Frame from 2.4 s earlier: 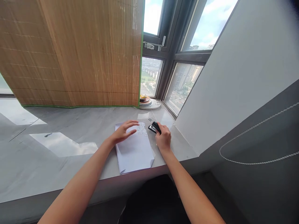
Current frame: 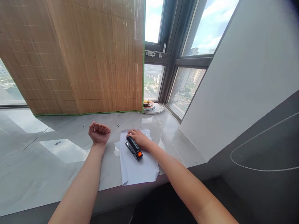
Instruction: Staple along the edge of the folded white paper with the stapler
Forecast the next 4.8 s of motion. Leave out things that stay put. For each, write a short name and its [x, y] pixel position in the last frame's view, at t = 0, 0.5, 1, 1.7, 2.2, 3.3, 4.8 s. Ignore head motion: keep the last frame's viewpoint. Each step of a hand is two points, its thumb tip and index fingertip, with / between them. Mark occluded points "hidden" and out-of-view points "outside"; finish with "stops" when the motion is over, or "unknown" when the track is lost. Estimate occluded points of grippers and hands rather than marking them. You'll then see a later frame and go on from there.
black stapler with orange button: [134, 148] [134, 148] [138, 146] [138, 144] stops
folded white paper: [138, 159] [155, 155] [144, 162] stops
left hand: [94, 121]/[96, 132] [137, 136]/[139, 135] [125, 147]/[128, 140] [124, 147]/[126, 143] [123, 147]/[125, 143] [124, 146]/[125, 143] [131, 152]/[130, 143]
right hand: [130, 140]/[127, 140] [145, 138]/[142, 137] [136, 135]/[133, 136] [147, 146]/[142, 137] [146, 147]/[141, 135] [147, 137]/[147, 137] [147, 146]/[148, 141]

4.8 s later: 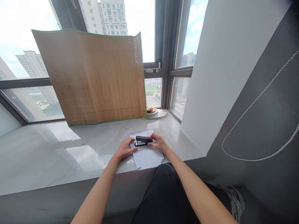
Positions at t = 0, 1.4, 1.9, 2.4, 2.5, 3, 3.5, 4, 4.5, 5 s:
black stapler with orange button: [143, 141] [143, 141] [145, 137] [133, 138] [132, 139] [142, 139] [145, 140] stops
silver strip of staples: [127, 129] [127, 129] [127, 129] [127, 129] [127, 129] [127, 129] [127, 129] [124, 126] [125, 131] [125, 136]
silver strip of staples: hidden hidden hidden hidden hidden [124, 140] [134, 136] [158, 130] [161, 125] hidden
left hand: [137, 148]/[136, 142] [137, 149]/[134, 140] [131, 139]/[131, 136] [123, 137]/[128, 134] [124, 137]/[128, 134] [124, 133]/[124, 131] [134, 139]/[133, 137] [128, 127]/[128, 126] [124, 138]/[125, 139] [126, 139]/[128, 137]
right hand: [150, 143]/[150, 140] [148, 143]/[148, 137] [147, 141]/[145, 138] [135, 140]/[133, 140] [135, 140]/[132, 140] [145, 142]/[145, 140] [136, 138]/[134, 136] [160, 132]/[157, 130] [162, 128]/[160, 128] [165, 126]/[162, 124]

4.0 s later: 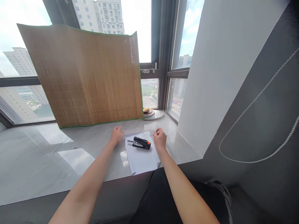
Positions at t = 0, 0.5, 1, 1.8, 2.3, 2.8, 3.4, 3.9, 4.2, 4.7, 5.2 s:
black stapler with orange button: [141, 143] [141, 143] [141, 143] [138, 144] [138, 144] [140, 143] [135, 145] [153, 135] [158, 138] [154, 139] [155, 139]
silver strip of staples: [120, 129] [120, 134] [120, 138] [125, 142] [128, 144] [127, 146] hidden hidden hidden hidden hidden
silver strip of staples: [155, 133] [158, 126] hidden hidden hidden hidden hidden hidden hidden hidden hidden
left hand: [124, 129]/[123, 128] [120, 141]/[120, 142] [122, 142]/[123, 140] [129, 142]/[130, 141] [132, 146]/[132, 145] [132, 145]/[133, 144] [132, 148]/[133, 141] [126, 140]/[125, 139] [126, 143]/[125, 141] [125, 143]/[126, 142] [143, 153]/[147, 149]
right hand: [156, 134]/[154, 132] [159, 129]/[156, 130] [162, 127]/[159, 126] [140, 145]/[137, 141] [140, 145]/[138, 143] [142, 142]/[138, 139] [137, 145]/[131, 142] [156, 135]/[151, 132] [162, 138]/[156, 134] [156, 140]/[151, 137] [155, 137]/[153, 134]

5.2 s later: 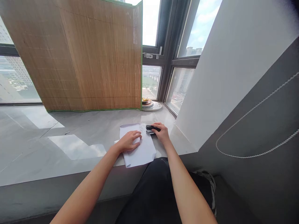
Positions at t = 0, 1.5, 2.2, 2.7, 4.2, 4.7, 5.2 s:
black stapler with orange button: [152, 129] [145, 130] [144, 130] [143, 132] [136, 128] [155, 127] [154, 129]
folded white paper: [138, 147] [139, 148] [139, 148] [139, 149] [139, 146] [159, 143] [156, 143]
left hand: [140, 143]/[144, 139] [141, 143]/[148, 137] [142, 144]/[148, 137] [141, 144]/[148, 137] [113, 130]/[112, 135] stops
right hand: [152, 128]/[150, 124] [150, 130]/[144, 127] [150, 130]/[144, 127] [150, 132]/[142, 130] [140, 133]/[137, 128] [157, 129]/[156, 125] [150, 123]/[147, 120]

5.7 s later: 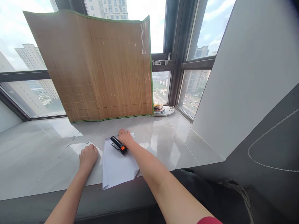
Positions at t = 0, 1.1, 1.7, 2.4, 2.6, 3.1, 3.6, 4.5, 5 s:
black stapler with orange button: [119, 145] [119, 145] [114, 146] [124, 144] [136, 141] [143, 138] [143, 144] stops
folded white paper: [119, 163] [115, 161] [114, 164] [128, 165] [143, 161] [154, 162] [157, 168] stops
left hand: [94, 147]/[94, 148] [94, 147]/[95, 148] [93, 147]/[95, 148] [93, 147]/[95, 148] [94, 146]/[95, 148] [132, 148]/[133, 144] [133, 149]/[135, 143] [133, 150]/[133, 143] [133, 150]/[132, 143]
right hand: [119, 136]/[120, 131] [129, 136]/[136, 142] [115, 154]/[120, 148] [129, 154]/[132, 149] [142, 151]/[144, 146] [148, 144]/[148, 141] [148, 145]/[147, 138] [155, 136]/[155, 144] [154, 137]/[153, 144]

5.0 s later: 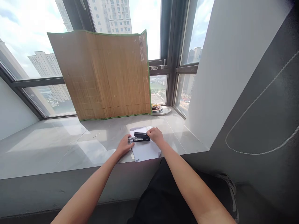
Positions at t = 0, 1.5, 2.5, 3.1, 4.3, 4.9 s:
black stapler with orange button: [141, 137] [127, 141] [139, 137] [144, 138] stops
left hand: [133, 143]/[132, 138] [117, 137]/[122, 132] [116, 133]/[125, 129] [121, 132]/[131, 130] [116, 137]/[114, 141] [119, 128]/[121, 129]
right hand: [150, 132]/[149, 138] [128, 144]/[126, 144] [137, 137]/[137, 134] [128, 142]/[125, 142] [161, 128]/[160, 127] [160, 129]/[159, 129]

